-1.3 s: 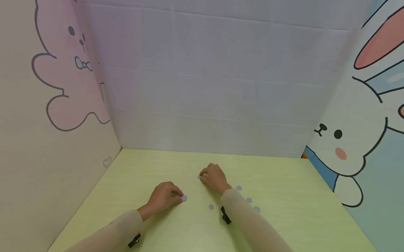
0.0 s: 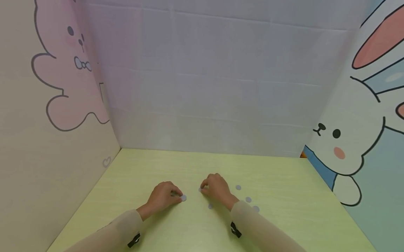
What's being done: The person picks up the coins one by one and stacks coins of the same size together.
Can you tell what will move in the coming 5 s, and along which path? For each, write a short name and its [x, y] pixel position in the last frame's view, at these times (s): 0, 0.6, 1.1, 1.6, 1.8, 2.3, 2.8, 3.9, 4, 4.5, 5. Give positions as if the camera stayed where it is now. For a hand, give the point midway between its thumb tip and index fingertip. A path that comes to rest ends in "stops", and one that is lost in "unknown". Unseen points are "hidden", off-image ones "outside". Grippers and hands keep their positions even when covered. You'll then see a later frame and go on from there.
small silver coin: [201, 189] [198, 198] stops
left hand: [182, 199] [181, 199] [181, 199] [181, 199] [181, 199] [182, 198] [190, 199] [194, 199] stops
right hand: [200, 190] [197, 198] [195, 198] [195, 199] [195, 199] [195, 199] [195, 199] [196, 198] [196, 198] [206, 198] [212, 205]

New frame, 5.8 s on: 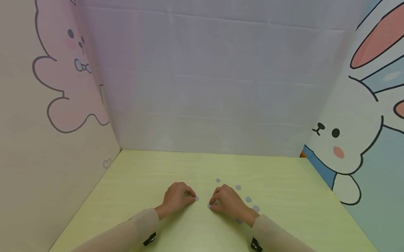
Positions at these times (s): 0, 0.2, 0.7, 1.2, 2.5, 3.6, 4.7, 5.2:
small silver coin: [210, 206] [210, 206] [203, 200] [197, 199] stops
small silver coin: [218, 181] [218, 181] [218, 181] [218, 181] [218, 181] [218, 181] [218, 181] [211, 188]
right hand: [209, 207] [208, 206] [201, 200] [196, 199] [196, 199] [220, 180] [217, 182] [211, 188]

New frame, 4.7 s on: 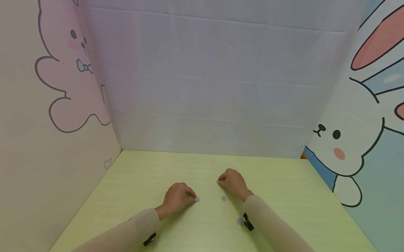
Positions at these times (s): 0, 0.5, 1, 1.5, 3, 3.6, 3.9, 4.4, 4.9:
small silver coin: [218, 182] [212, 189] [203, 196] [197, 199] stops
right hand: [217, 183] [211, 189] [203, 195] [197, 198] stops

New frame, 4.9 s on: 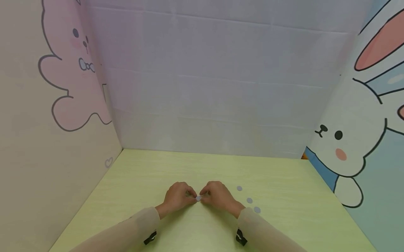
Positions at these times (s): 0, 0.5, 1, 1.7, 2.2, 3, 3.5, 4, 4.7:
small silver coin: hidden hidden [224, 198] [224, 198] [224, 199] [217, 199] [204, 198] [198, 198] [198, 198]
right hand: [200, 197] [221, 193] [232, 194] [224, 198] [223, 198] [216, 198] [203, 198] [197, 197] [198, 197]

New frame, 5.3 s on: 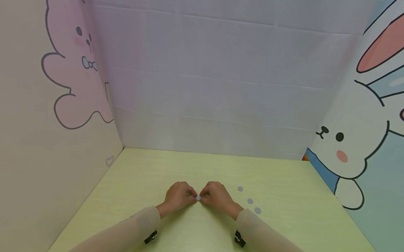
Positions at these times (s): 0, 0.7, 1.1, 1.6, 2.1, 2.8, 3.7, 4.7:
medium silver coin: [241, 189] [241, 189] [241, 189] [241, 189] [241, 189] [241, 189] [240, 189] [219, 199]
right hand: [199, 198] [198, 198] [198, 198] [205, 196] [223, 189] [240, 184] [239, 191] [218, 199]

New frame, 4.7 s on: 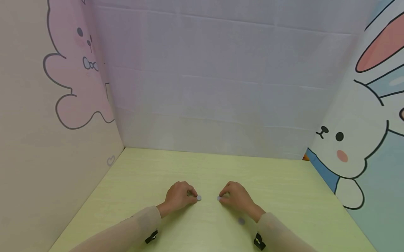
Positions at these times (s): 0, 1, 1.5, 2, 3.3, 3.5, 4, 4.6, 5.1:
medium silver coin: [250, 201] [250, 201] [250, 201] [250, 201] [250, 201] [250, 201] [250, 201] [247, 201] [234, 199]
left hand: [196, 200] [207, 200] [211, 200] stops
right hand: [218, 199] [213, 199] [214, 199] [214, 199] [250, 200] [250, 201] [250, 202] [247, 201] [234, 199]

